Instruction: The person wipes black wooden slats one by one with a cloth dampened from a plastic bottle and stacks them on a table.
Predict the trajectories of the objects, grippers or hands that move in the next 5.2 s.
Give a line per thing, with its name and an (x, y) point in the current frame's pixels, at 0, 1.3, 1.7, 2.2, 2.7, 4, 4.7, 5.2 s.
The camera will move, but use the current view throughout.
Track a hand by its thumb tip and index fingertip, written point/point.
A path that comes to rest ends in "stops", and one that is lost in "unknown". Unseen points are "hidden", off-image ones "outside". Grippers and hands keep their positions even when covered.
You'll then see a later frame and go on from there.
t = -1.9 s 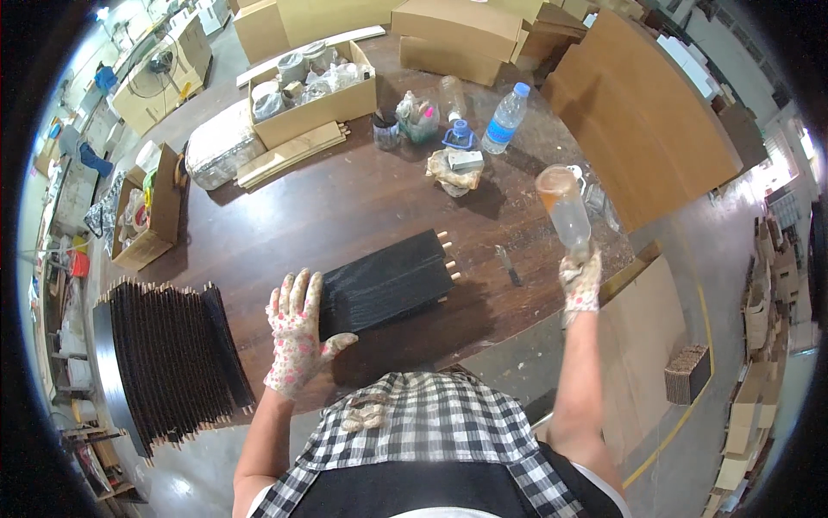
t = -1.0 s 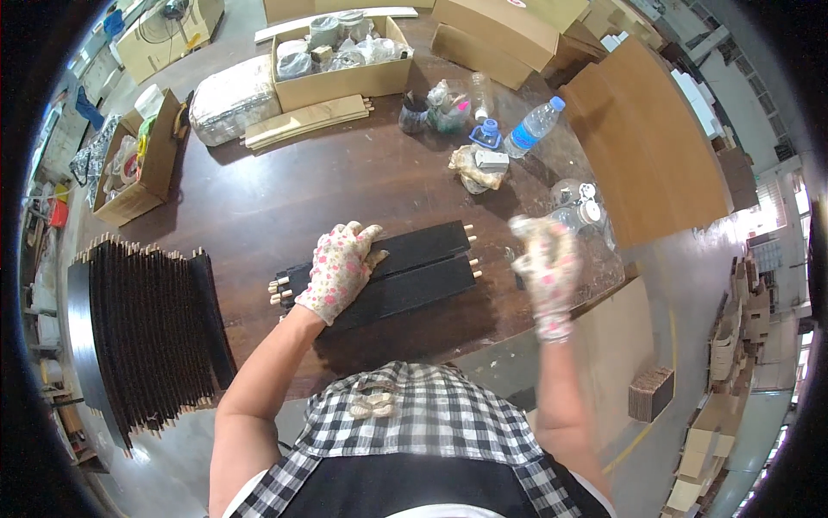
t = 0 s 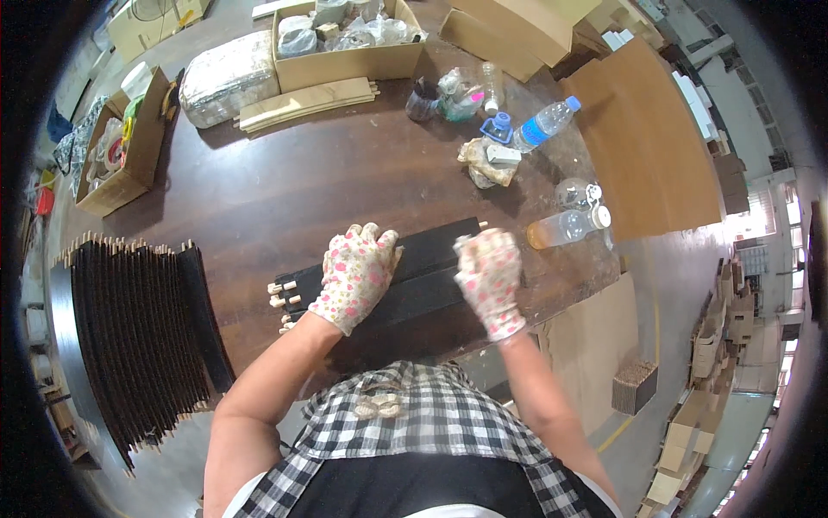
clear plastic bottle with white cap and amber liquid: (567, 227) (567, 227) (559, 229) (581, 242) (579, 239) (572, 235) stops
stained white wiping cloth: (463, 246) (606, 243) (586, 199) (567, 291) (604, 223) (460, 284) (492, 244) (518, 287)
left hand: (393, 251)/(388, 238) (395, 316)/(394, 247) (401, 313)/(396, 245) (399, 315)/(391, 249) (416, 308)/(403, 246) (419, 309)/(423, 261) (411, 309)/(405, 241) (404, 308)/(406, 250)
right hand: (466, 246)/(471, 250) (617, 238)/(612, 230) (576, 207)/(586, 193) (585, 271)/(574, 277) (598, 229)/(609, 216) (467, 288)/(475, 283) (502, 248)/(497, 237) (530, 270)/(526, 266)

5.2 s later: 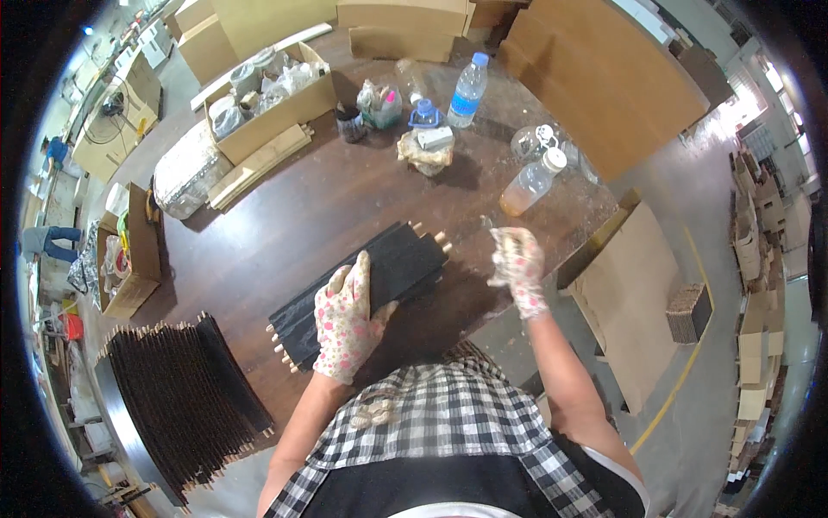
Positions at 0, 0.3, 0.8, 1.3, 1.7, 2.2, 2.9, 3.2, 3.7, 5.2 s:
clear plastic bottle with white cap and amber liquid: (532, 183) (532, 183) (532, 183) (515, 180) (473, 157) (526, 161) (511, 172) stops
stained white wiping cloth: (498, 256) (490, 264) (560, 238) (564, 204) (554, 200) (544, 151) (415, 286) (443, 247) (439, 241) (326, 330)
left hand: (384, 311)/(361, 259) (445, 273)/(461, 243) (514, 207)/(496, 152) (535, 197)/(537, 170) (541, 195)/(537, 170) (516, 186)/(506, 138) (366, 327)/(345, 284) (369, 328)/(346, 284) (371, 327)/(346, 284) (339, 352)/(276, 308)
right hand: (504, 235)/(499, 233) (499, 235)/(494, 230) (574, 216)/(573, 206) (567, 186)/(568, 184) (568, 192)/(567, 183) (546, 151)/(545, 139) (428, 290)/(416, 275) (451, 260)/(440, 243) (440, 249)/(433, 236) (341, 336)/(324, 333)

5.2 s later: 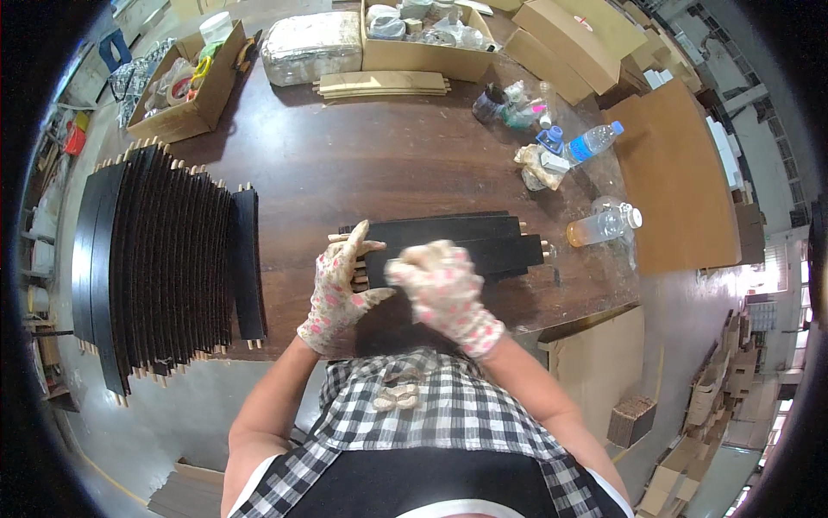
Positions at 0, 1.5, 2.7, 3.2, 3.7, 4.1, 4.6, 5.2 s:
stained white wiping cloth: (399, 269) (546, 282) (559, 271) (544, 272) (418, 244) (525, 171) (381, 321) (447, 194)
black wooden slat with dowels: (453, 262) (453, 262) (452, 268) (434, 244) (454, 237) (447, 233) (400, 179) (441, 236)
left hand: (397, 296)/(367, 221) (366, 300)/(369, 268) (390, 306)/(363, 236) (421, 280)/(411, 227) (445, 292)/(441, 243) (447, 236)/(445, 215) (381, 141)/(411, 151) (429, 216)/(433, 191)
right hand: (409, 282)/(396, 271) (554, 255)/(559, 239) (578, 244)/(573, 237) (567, 244)/(565, 233) (423, 257)/(401, 241) (549, 132)/(545, 103) (393, 347)/(364, 336) (454, 188)/(438, 156)

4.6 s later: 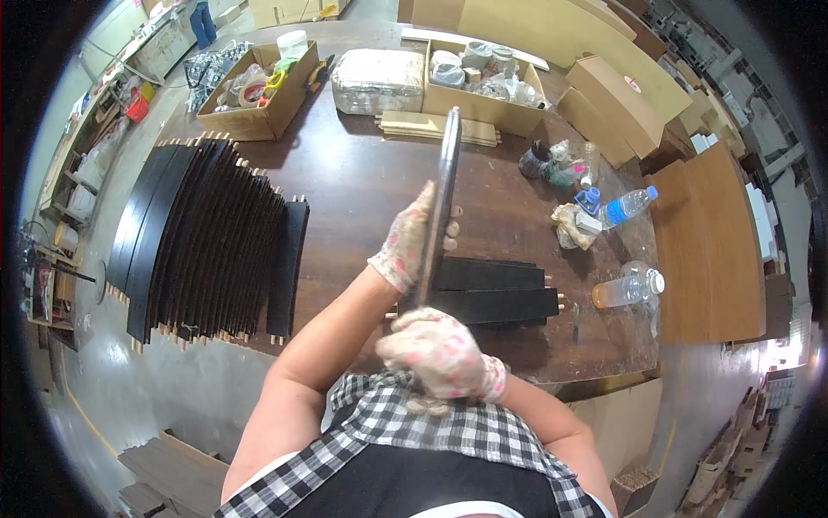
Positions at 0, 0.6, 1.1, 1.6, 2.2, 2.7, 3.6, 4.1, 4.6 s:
stained white wiping cloth: (399, 339) (476, 236) (533, 271) (556, 305) (578, 314) (468, 306) (569, 330) (567, 334) (547, 354)
black wooden slat with dowels: (439, 218) (463, 271) (286, 253) (297, 266) stops
pair of black wooden slats with dowels: (481, 307) (481, 307) (481, 307) (481, 307) (476, 306) (468, 308) (475, 314) (476, 314) (483, 325)
left hand: (428, 180)/(455, 194) (460, 255)/(469, 234) (287, 270)/(288, 234) (323, 277)/(319, 244) (407, 331)/(412, 284) (406, 330)/(394, 268) (389, 338)/(407, 309) (401, 334)/(410, 291) (409, 341)/(417, 297)
right hand: (405, 365)/(380, 349) (483, 232)/(473, 202) (559, 239)/(552, 215) (577, 267)/(572, 249) (591, 291)/(590, 280) (477, 320)/(469, 303) (578, 307)/(582, 299) (583, 312)/(580, 303) (558, 328)/(566, 315)

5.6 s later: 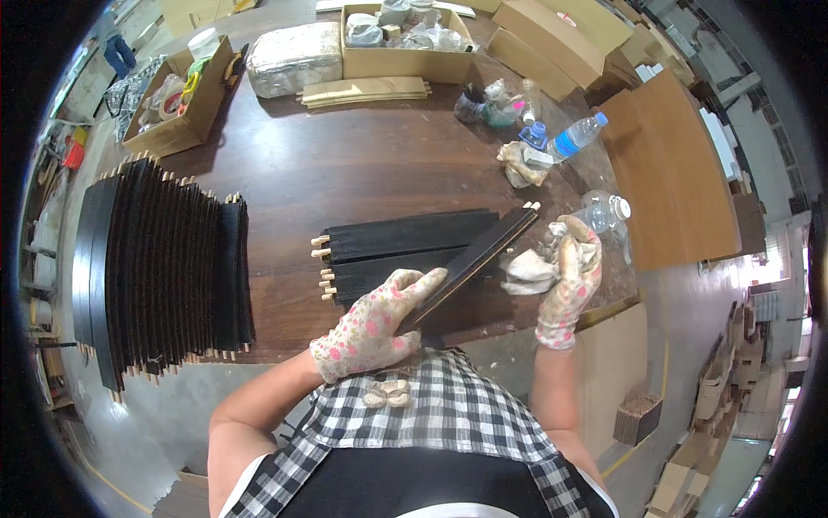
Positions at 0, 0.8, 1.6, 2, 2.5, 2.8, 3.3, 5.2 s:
stained white wiping cloth: (533, 268) (497, 257) (479, 224) (469, 262) (452, 265) (550, 252) (527, 291) (484, 219)
pair of black wooden slats with dowels: (459, 275) (242, 259) (227, 272) stops
bunch of three black wooden slats: (404, 272) (404, 272) (404, 272) (404, 272) (404, 272) (404, 272) (426, 270) (416, 245)
left hand: (412, 337)/(442, 270) (255, 295)/(235, 266) (381, 302)/(356, 232) (378, 295)/(331, 223) (378, 297)/(326, 221) (373, 303)/(331, 232) (348, 311)/(324, 256) (344, 271)/(337, 244)
right hand: (563, 240)/(566, 222) (527, 231)/(520, 207) (468, 235)/(468, 201) (387, 256)/(402, 216) (377, 269)/(378, 228) (554, 229)/(548, 225) (523, 255)/(522, 243) (486, 225)/(493, 201)

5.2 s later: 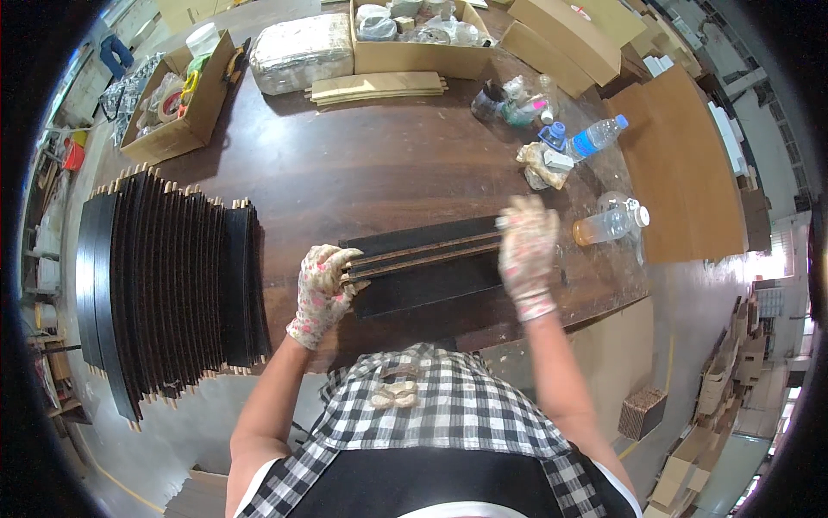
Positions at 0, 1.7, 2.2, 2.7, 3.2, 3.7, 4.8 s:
stained white wiping cloth: (505, 225) (524, 227) (434, 229) (531, 211) (551, 235) (529, 224) (537, 251)
bunch of three black wooden slats: (437, 255) (418, 243) (429, 240) (435, 236) (439, 238) (432, 233) (245, 285)
left hand: (363, 280)/(355, 253) (369, 271)/(359, 242) (376, 273)/(366, 244) (364, 272)/(357, 243) (359, 274)/(344, 232) (407, 249)/(401, 225) (344, 302)/(302, 242)
right hand: (506, 232)/(513, 207) (463, 235)/(469, 203) (417, 248)/(418, 215) (527, 198)/(519, 193) (559, 199)/(550, 203) (537, 206)/(533, 197) (559, 215)/(554, 203)

